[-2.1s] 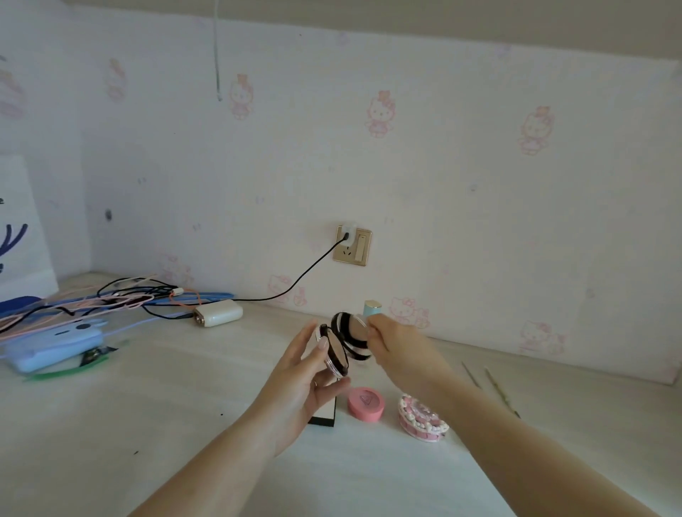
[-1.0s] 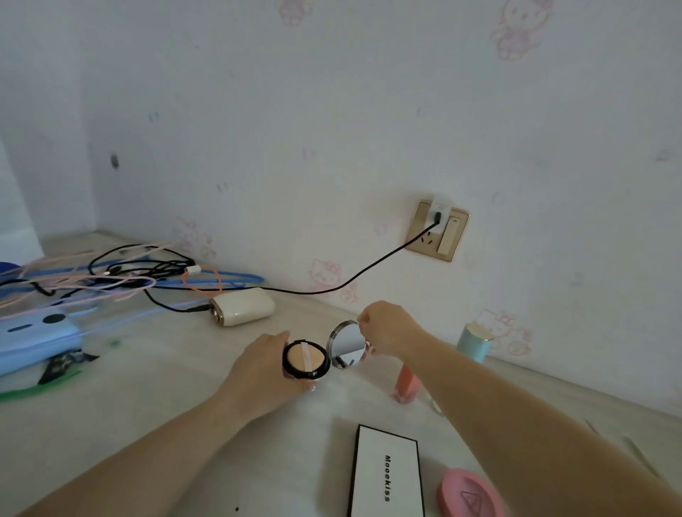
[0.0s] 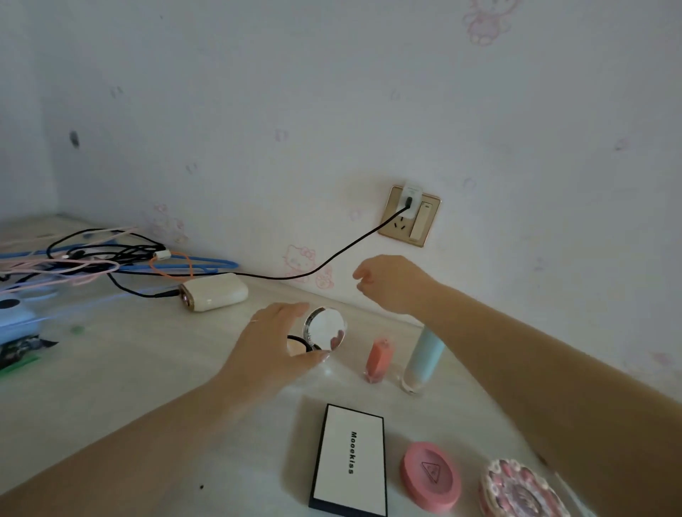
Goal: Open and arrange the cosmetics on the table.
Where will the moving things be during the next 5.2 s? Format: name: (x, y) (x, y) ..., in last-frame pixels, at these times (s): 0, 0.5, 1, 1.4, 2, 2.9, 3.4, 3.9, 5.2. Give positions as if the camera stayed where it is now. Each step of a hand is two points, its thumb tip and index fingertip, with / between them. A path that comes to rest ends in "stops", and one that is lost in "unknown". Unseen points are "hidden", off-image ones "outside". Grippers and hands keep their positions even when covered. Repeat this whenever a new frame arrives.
red lip tint bottle: (376, 369) (375, 371) (380, 356) (399, 359) (395, 355) (367, 365) (353, 361) (358, 367) hidden
red lip tint cap with applicator: (382, 349) (380, 351) (403, 351) (434, 363) (433, 351) (434, 345) (394, 370) (378, 376) hidden
left hand: (328, 353)/(312, 304) (381, 381)/(359, 361) (397, 364)/(390, 348) (418, 368)/(419, 346) (429, 371)/(413, 357) (384, 384)/(380, 388) (367, 369)/(359, 382) (368, 356)/(359, 377) (432, 365)/(415, 308)
right hand: (360, 278)/(353, 270) (386, 333)/(381, 330) (398, 334)/(417, 347) (423, 337)/(458, 375) (433, 380)/(424, 327) (438, 359)/(426, 338) (384, 389)/(393, 369) (378, 377)/(375, 369) (458, 341)/(469, 316)

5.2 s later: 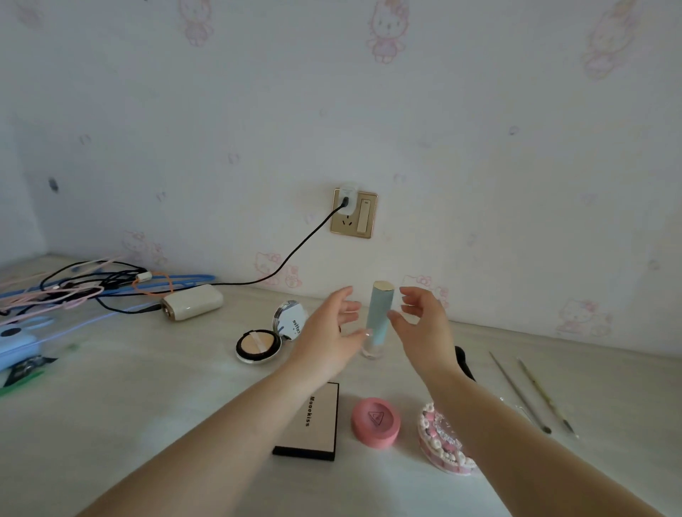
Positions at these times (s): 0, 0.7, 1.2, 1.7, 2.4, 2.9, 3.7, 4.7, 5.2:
light blue pump bottle: (375, 335) (392, 330) (425, 326) (422, 338) (388, 339) (384, 325) stops
light blue bottle cap: (382, 297) (403, 301) (447, 290) (475, 253) (427, 342) (413, 351) (406, 340) stops
black powder brush: (464, 365) (464, 365) (464, 365) (464, 365) (464, 365) (464, 365) (464, 365) (464, 365) (529, 384)
thin pale pink eyeshadow brush: (521, 394) (521, 394) (521, 394) (521, 394) (521, 394) (521, 394) (521, 394) (521, 394) (515, 375)
left hand: (368, 332)/(353, 288) (403, 332)/(400, 305) (443, 323)/(434, 305) (437, 339)/(424, 324) (399, 341)/(387, 327) (395, 328)/(379, 314) (396, 322)/(375, 310) (456, 361)/(475, 367) (439, 383)/(452, 388)
right hand: (392, 311)/(399, 289) (394, 311)/(402, 294) (427, 305)/(436, 295) (462, 268)/(461, 261) (425, 337)/(430, 314) (409, 349)/(415, 329) (398, 349)/(399, 337) (527, 384)/(519, 368) (527, 386)/(520, 374)

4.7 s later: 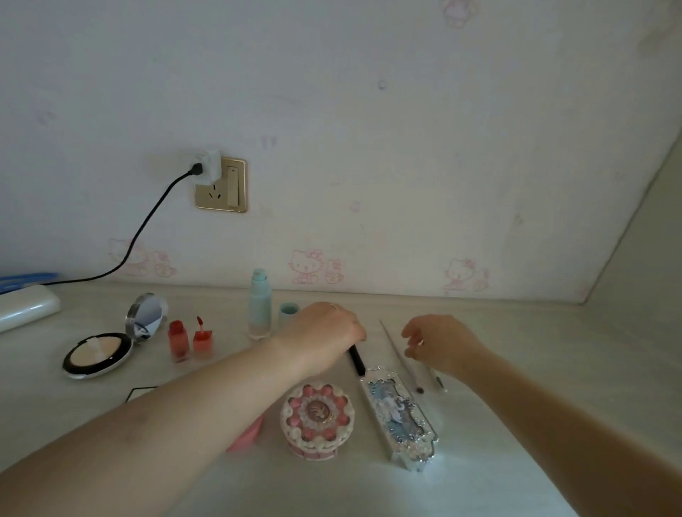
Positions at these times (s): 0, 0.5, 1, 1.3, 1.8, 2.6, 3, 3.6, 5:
black powder brush: (357, 360) (369, 364) (374, 331) (339, 374) outside outside outside outside hidden
thin pale pink eyeshadow brush: (403, 359) (388, 342) (409, 300) (391, 334) outside outside outside outside hidden
slim yellow makeup pen: (436, 377) (436, 377) (436, 377) (436, 377) (436, 377) (436, 377) (436, 377) (436, 377) (443, 362)
left hand: (337, 336)/(358, 339) (326, 361)/(337, 364) (343, 332)/(354, 332) (311, 383)/(325, 372) outside outside outside outside (424, 344)/(437, 342)
right hand: (406, 348)/(402, 333) (410, 349)/(406, 338) (404, 305)/(403, 306) (384, 334)/(373, 323) (276, 482)/(251, 471) (180, 516)/(175, 493) (205, 500)/(192, 488) (205, 490)/(197, 470) (447, 367)/(449, 362)

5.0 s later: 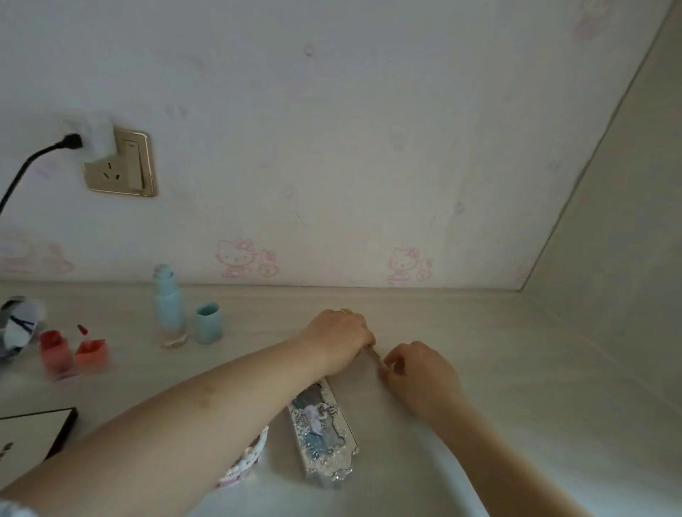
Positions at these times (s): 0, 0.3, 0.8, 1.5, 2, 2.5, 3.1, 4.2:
slim yellow makeup pen: (377, 358) (379, 358) (310, 371) (33, 460) (190, 443) outside outside outside
small clear pen cap: hidden (353, 347) (278, 369) outside outside outside outside outside
left hand: (358, 341)/(373, 337) (352, 340)/(355, 338) (280, 376)/(281, 362) outside outside outside outside outside
right hand: (380, 364)/(383, 359) (399, 362)/(397, 363) (335, 378)/(325, 370) (132, 453)/(138, 420) (243, 469)/(208, 444) outside/(138, 516) outside outside

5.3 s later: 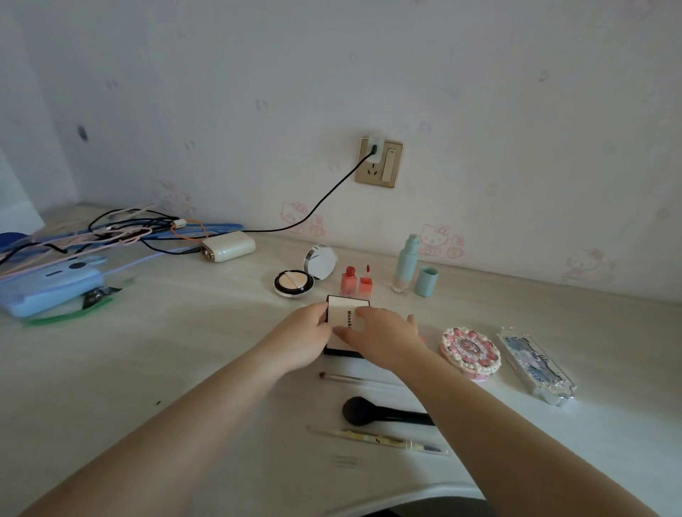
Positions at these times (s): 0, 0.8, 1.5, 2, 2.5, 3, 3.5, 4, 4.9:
black and white rectangular palette: (345, 322) (334, 293) (347, 293) (340, 297) (289, 312) (283, 324) (285, 319) stops
left hand: (322, 331)/(349, 319) (328, 274)/(347, 283) (339, 276)/(360, 281) (304, 280)/(324, 281) (278, 359)/(280, 309) (277, 362)/(268, 311) (268, 350)/(255, 312) (271, 349)/(257, 313) (377, 336)/(371, 293)
right hand: (336, 324)/(357, 322) (321, 281)/(329, 267) (337, 287)/(345, 301) (364, 275)/(354, 280) (327, 298)/(325, 286) (319, 316)/(319, 311) (324, 316)/(307, 307) (328, 306)/(331, 294) (414, 304)/(407, 285)

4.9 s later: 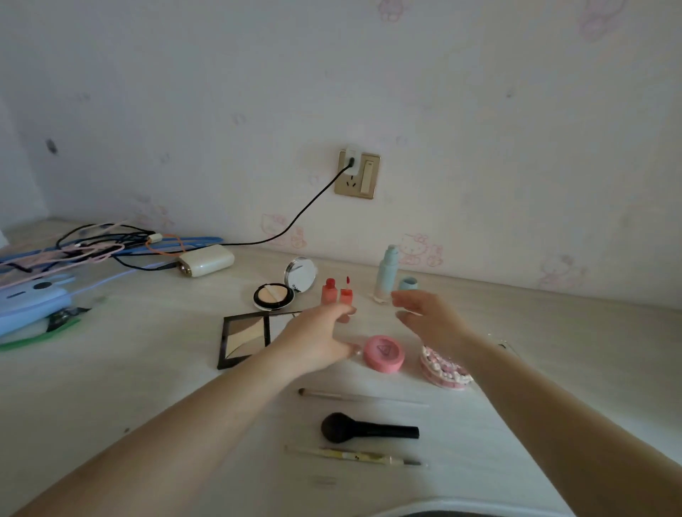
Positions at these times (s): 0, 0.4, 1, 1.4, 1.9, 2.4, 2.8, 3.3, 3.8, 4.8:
round pink blush compact: (384, 354) (387, 350) (385, 296) (380, 302) (383, 304) (383, 308) (388, 312) (384, 322) (373, 324) (373, 322)
left hand: (360, 349)/(353, 305) (388, 367)/(381, 333) (374, 291)/(388, 288) (353, 279)/(387, 293) (375, 295)/(377, 282) (376, 297)/(382, 297) (357, 294)/(372, 287) (381, 343)/(362, 318) (359, 336)/(348, 318) (367, 332)/(356, 300)
right hand: (395, 315)/(389, 296) (378, 367)/(380, 353) (380, 308)/(379, 292) (384, 321)/(379, 287) (382, 305)/(374, 297) (376, 296)/(375, 311) (413, 296)/(392, 296) (415, 307)/(397, 309) (396, 305)/(382, 303) (423, 291)/(413, 296)

